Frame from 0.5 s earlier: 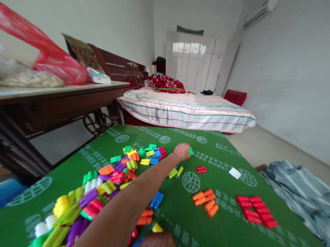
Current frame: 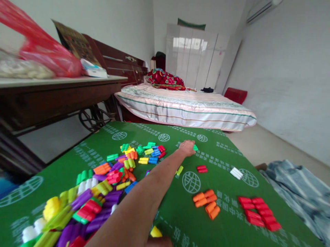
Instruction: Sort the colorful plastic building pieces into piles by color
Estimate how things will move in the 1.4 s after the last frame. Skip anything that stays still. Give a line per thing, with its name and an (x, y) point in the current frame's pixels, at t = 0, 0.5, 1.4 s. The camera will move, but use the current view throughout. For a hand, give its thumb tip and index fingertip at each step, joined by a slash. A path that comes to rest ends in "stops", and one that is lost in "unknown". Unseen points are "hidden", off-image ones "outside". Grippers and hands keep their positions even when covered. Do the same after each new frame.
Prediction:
left hand: (196, 152)/(193, 146) (174, 160)/(175, 156) (139, 192)/(144, 185)

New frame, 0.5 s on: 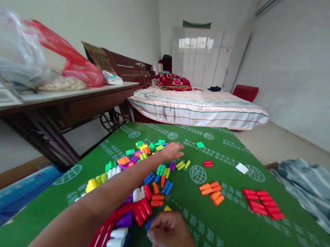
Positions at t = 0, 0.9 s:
left hand: (182, 154)/(182, 151) (153, 179)/(157, 173)

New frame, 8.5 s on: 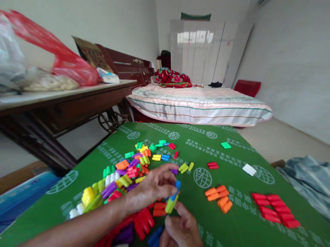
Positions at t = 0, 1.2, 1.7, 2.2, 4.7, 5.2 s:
blue three-tube building piece: (176, 188) (207, 144) (203, 144) stops
lime two-tube building piece: (171, 204) hidden hidden (166, 221) (165, 224) hidden
narrow lime building piece: (191, 167) (191, 167) (191, 167) (191, 167) (191, 167) (183, 171)
left hand: (176, 190)/(179, 169) (205, 146)/(205, 142) (200, 146)/(200, 139) (182, 160)/(181, 157) (167, 165)/(166, 161) (192, 169)/(193, 165)

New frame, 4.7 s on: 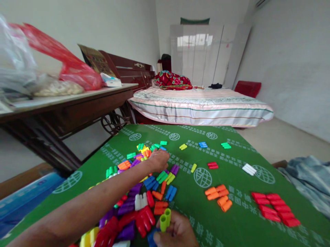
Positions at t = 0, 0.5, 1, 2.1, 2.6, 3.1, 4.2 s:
lime two-tube building piece: (165, 220) hidden hidden hidden (176, 148) stops
narrow lime building piece: (194, 168) (186, 171) (176, 174) (176, 174) (176, 174) (179, 173) hidden
left hand: (168, 165)/(167, 161) (192, 168)/(193, 165) (177, 176)/(179, 172) (177, 152)/(176, 149) (177, 149)/(175, 146) (178, 176)/(176, 172) (170, 188)/(166, 181)

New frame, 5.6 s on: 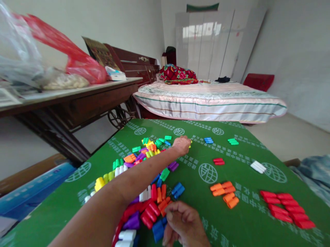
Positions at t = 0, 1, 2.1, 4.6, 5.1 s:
blue two-tube building piece: (177, 191) (191, 171) (213, 147) stops
narrow blue building piece: (168, 143) (168, 143) hidden (182, 135) (194, 139)
left hand: (188, 148)/(188, 146) (190, 175)/(192, 169) (169, 157)/(172, 157) (182, 140)/(180, 141) (203, 141)/(202, 140)

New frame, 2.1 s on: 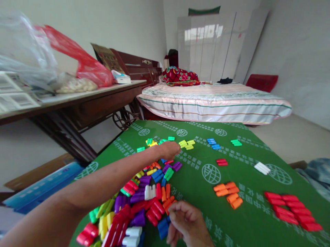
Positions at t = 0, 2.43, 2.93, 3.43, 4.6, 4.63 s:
narrow blue building piece: hidden (185, 135) (197, 140) (207, 144) stops
left hand: (173, 157)/(176, 157) (185, 141)/(183, 141) (206, 142)/(205, 141) (203, 137)/(200, 137) (99, 177)/(103, 173) (99, 177)/(102, 172)

